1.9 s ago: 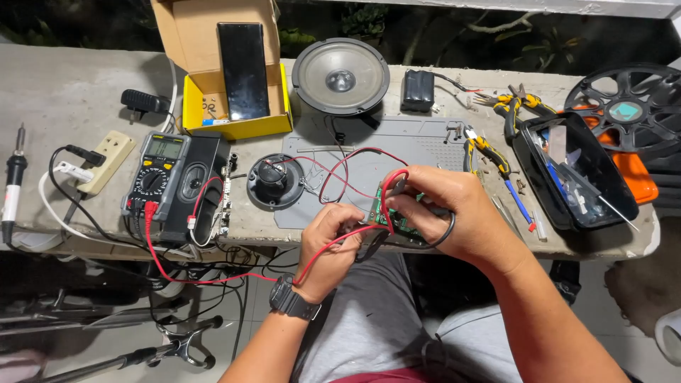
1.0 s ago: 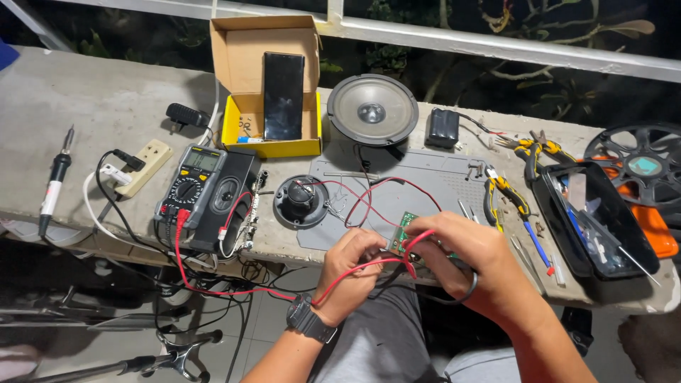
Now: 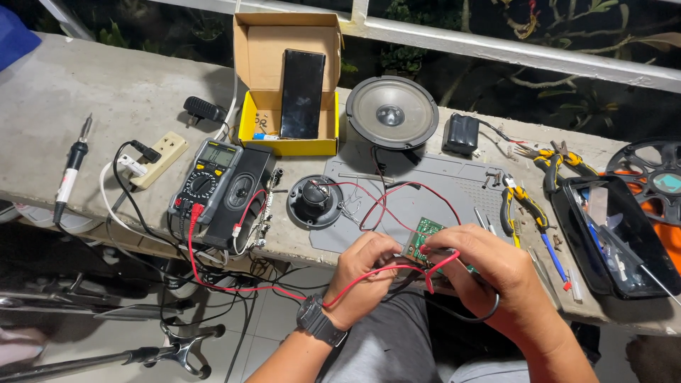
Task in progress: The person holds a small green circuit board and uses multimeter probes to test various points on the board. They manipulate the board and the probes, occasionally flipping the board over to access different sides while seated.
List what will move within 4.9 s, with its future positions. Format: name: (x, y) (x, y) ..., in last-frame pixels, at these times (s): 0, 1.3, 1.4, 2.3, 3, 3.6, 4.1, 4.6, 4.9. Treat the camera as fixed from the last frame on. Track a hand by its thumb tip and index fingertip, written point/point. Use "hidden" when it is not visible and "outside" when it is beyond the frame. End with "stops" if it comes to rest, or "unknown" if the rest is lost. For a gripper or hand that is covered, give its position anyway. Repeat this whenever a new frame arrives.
green circuit board with black faceplate: (431, 244) (434, 239) (433, 240) (425, 236) (426, 236) (425, 231) (425, 230) (424, 226) (426, 224)
black multimeter probe with lead: (480, 280) (481, 277) (481, 277) (478, 263) (480, 263) (483, 262) (480, 262) stops
left hand: (391, 259)/(400, 253) (395, 264)/(401, 252) (401, 262)/(401, 253) (407, 264)/(402, 256) (407, 264)/(401, 258) (415, 260)/(404, 257) (417, 265)/(403, 259) (400, 252)/(402, 246) (408, 259)/(402, 246)
right hand: (441, 256)/(429, 251) (449, 248)/(433, 247) (447, 250)/(433, 249) (431, 267)/(428, 258) (431, 270)/(430, 257) (435, 262)/(429, 256) (444, 254)/(422, 252) (433, 247)/(416, 248) (437, 243)/(420, 240)

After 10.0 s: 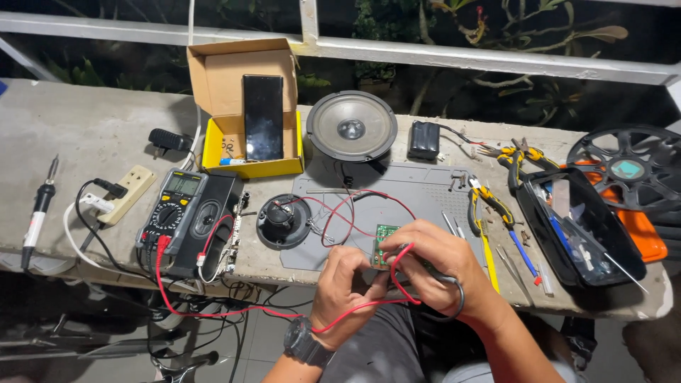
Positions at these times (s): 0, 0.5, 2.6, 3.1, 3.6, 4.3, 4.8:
green circuit board with black faceplate: (389, 243) (407, 256) (404, 237) stops
red multimeter probe with lead: (396, 253) (509, 349) (360, 303) (374, 294) (412, 267) (409, 335) (405, 351)
black multimeter probe with lead: (442, 277) (536, 381) (367, 330) (378, 305) (415, 284) (408, 327) (402, 361)
right hand: (398, 256)/(385, 250) (515, 348)/(494, 341) (345, 303)/(337, 292) (365, 293)/(354, 279) (400, 267)/(388, 255) (382, 315)/(368, 300) (381, 326)/(371, 314)

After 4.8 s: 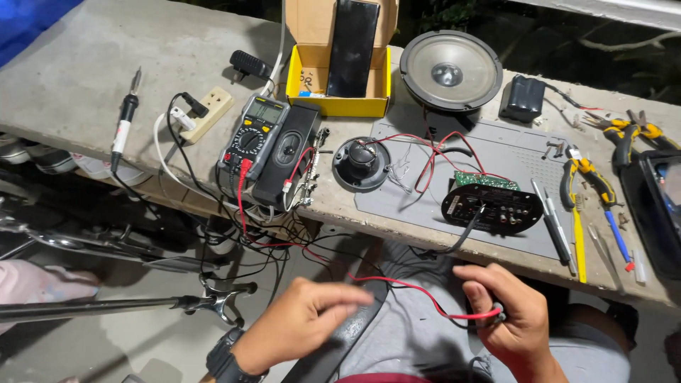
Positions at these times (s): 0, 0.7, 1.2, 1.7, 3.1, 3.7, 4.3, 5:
red multimeter probe with lead: (494, 313) (414, 308) (401, 319) (397, 311) (407, 272) (491, 263) (488, 376) (499, 332)
black multimeter probe with lead: (490, 322) (410, 302) hidden hidden (422, 290) (506, 284) outside (513, 376)
black power cord with plug: (461, 238) (461, 238) (461, 238) (456, 234) (379, 335) (483, 324) (453, 294) (451, 319)
left hand: (354, 309)/(372, 303) (287, 292)/(292, 301) (314, 306)/(322, 287) (337, 274)/(340, 262) (354, 319)/(353, 276) (263, 325)/(277, 320) (400, 204)/(400, 178) (400, 274)/(398, 245)
right hand: (470, 285)/(457, 273) (435, 317)/(403, 275) (421, 330)/(379, 295) (411, 321)/(375, 290) (392, 286)/(383, 285) (479, 269)/(470, 275) (471, 371)/(452, 326) (516, 296)/(485, 283)

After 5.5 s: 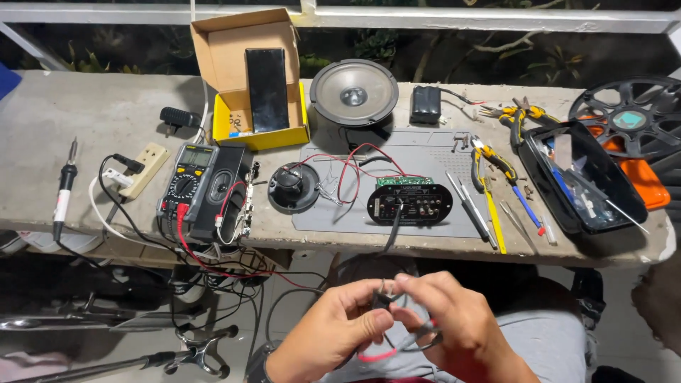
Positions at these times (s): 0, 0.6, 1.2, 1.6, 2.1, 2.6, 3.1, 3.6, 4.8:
green circuit board with black faceplate: (409, 201) (409, 201) (409, 201) (409, 201) (409, 201) (409, 201) (408, 203) (415, 206) (416, 214)
red multimeter probe with lead: (417, 333) (406, 331) (394, 321) (384, 306) (349, 326) (334, 306) (352, 245) (352, 257) (350, 276)
black multimeter probe with lead: (434, 338) (458, 283) (441, 295) (442, 309) (412, 329) (481, 233) (446, 196) (465, 229) (455, 233)
black power cord with plug: (385, 300) (369, 293) (380, 290) (378, 289) (379, 286) (368, 266) (377, 208) (377, 223) (377, 240)
left hand: (392, 315)/(404, 290) (383, 297)/(377, 247) (383, 300)/(390, 260) (379, 295)/(387, 276) (381, 306)/(370, 294) (373, 279)/(354, 270) (379, 220)/(366, 211) (381, 235)/(363, 229) (380, 249)/(363, 246)
right hand: (405, 309)/(401, 283) (410, 313)/(386, 304) (395, 349)/(373, 319) (389, 339)/(372, 329) (380, 341)/(375, 319) (469, 233)/(467, 208) (436, 196)/(429, 180) (445, 226)/(443, 209) (429, 230)/(428, 221)

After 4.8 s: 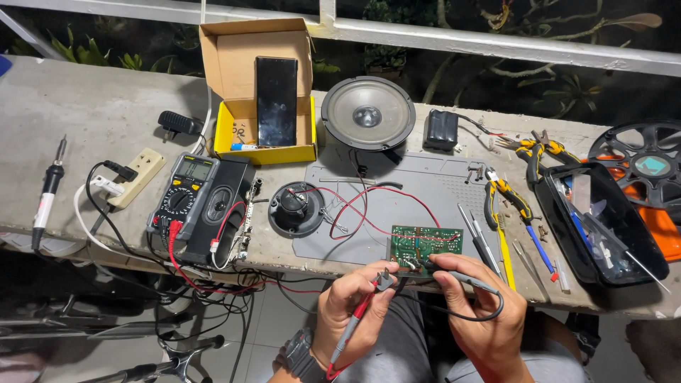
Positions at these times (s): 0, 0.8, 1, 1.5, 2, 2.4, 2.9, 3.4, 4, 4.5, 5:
green circuit board with black faceplate: (426, 250) (427, 248) (426, 248) (426, 248) (425, 245) (424, 242) (428, 265) stops
red multimeter probe with lead: (353, 321) (353, 320) (353, 319) (353, 319) (361, 310) (395, 291) (388, 286) (389, 273) (393, 270) (392, 270) (396, 293)
black multimeter probe with lead: (468, 280) (466, 277) (466, 277) (471, 291) (368, 379) (404, 374) (412, 350) (418, 344) (425, 341) (422, 342) (425, 336)
black power cord with plug: (384, 282) (385, 280) (384, 280) (384, 278) (387, 273) (380, 268) (369, 258) stops
left hand: (387, 292)/(370, 289) (388, 290)/(370, 287) (387, 290)/(369, 287) (387, 289)/(370, 284) (389, 285)/(373, 281) (382, 277)/(379, 257) (360, 262)/(370, 246) (364, 259)/(375, 245) (365, 255)/(378, 242) (367, 253)/(379, 241) (396, 260)/(381, 231)
right hand: (441, 273)/(439, 262) (438, 272)/(437, 262) (438, 271)/(437, 261) (447, 279)/(441, 267) (340, 357)/(338, 330) (385, 342)/(394, 301) (398, 323)/(389, 284) (406, 314)/(385, 283) (410, 311)/(389, 279) (405, 312)/(388, 278) (402, 320)/(408, 307)

